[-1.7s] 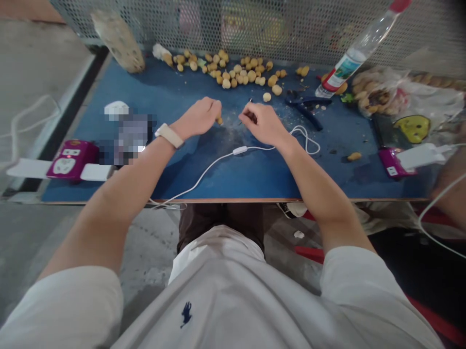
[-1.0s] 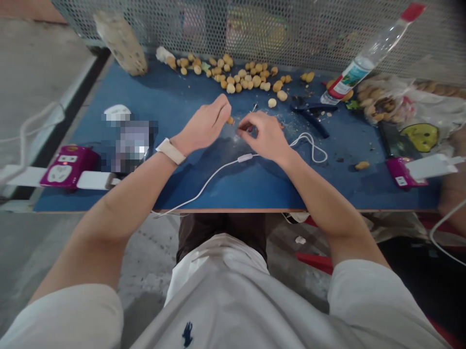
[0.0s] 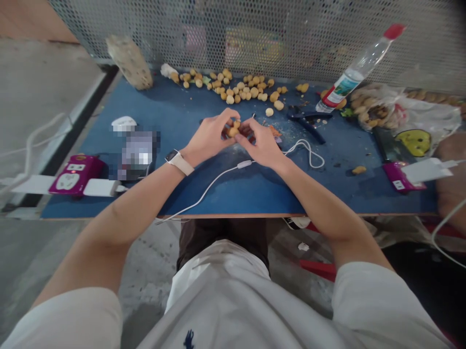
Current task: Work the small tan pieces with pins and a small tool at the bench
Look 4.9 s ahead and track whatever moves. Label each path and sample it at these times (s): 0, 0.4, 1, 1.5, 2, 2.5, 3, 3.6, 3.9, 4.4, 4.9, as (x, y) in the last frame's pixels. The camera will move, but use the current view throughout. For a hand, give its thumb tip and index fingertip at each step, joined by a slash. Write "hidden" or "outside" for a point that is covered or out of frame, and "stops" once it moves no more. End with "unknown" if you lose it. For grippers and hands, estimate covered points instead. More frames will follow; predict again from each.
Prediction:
small tan gourd-shaped piece: (234, 130) (243, 125) (251, 128) (257, 131) (251, 132) (264, 130) (263, 130) (248, 129) (226, 112) (220, 122) (220, 125)
small black tool with a thin metal tip: hidden hidden hidden hidden hidden hidden hidden hidden (264, 124) (256, 131) (255, 133)
left hand: (234, 139)/(238, 122) (237, 131)/(238, 122) (248, 132)/(242, 141) (244, 122)/(243, 141) (245, 125)/(242, 134) (224, 134)/(223, 129) (224, 135)/(224, 131) (248, 133)/(251, 124) (228, 114)/(230, 113) (219, 126)/(224, 122) (220, 128)/(226, 125)
right hand: (227, 136)/(233, 134) (229, 128)/(232, 123) unknown

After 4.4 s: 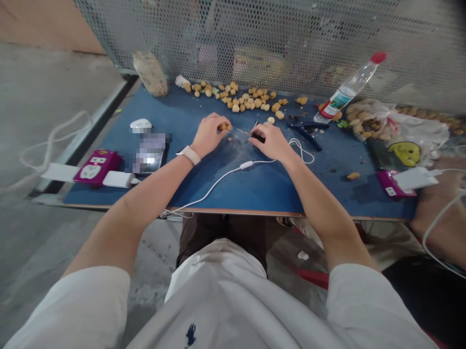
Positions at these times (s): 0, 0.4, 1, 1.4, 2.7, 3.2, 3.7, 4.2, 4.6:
small black tool with a thin metal tip: (258, 137) (257, 139) (257, 139) (248, 157) hidden (257, 139) stops
right hand: (244, 139)/(248, 136) (244, 139)/(249, 140) (240, 142)/(249, 139) (236, 175)/(240, 167) unknown

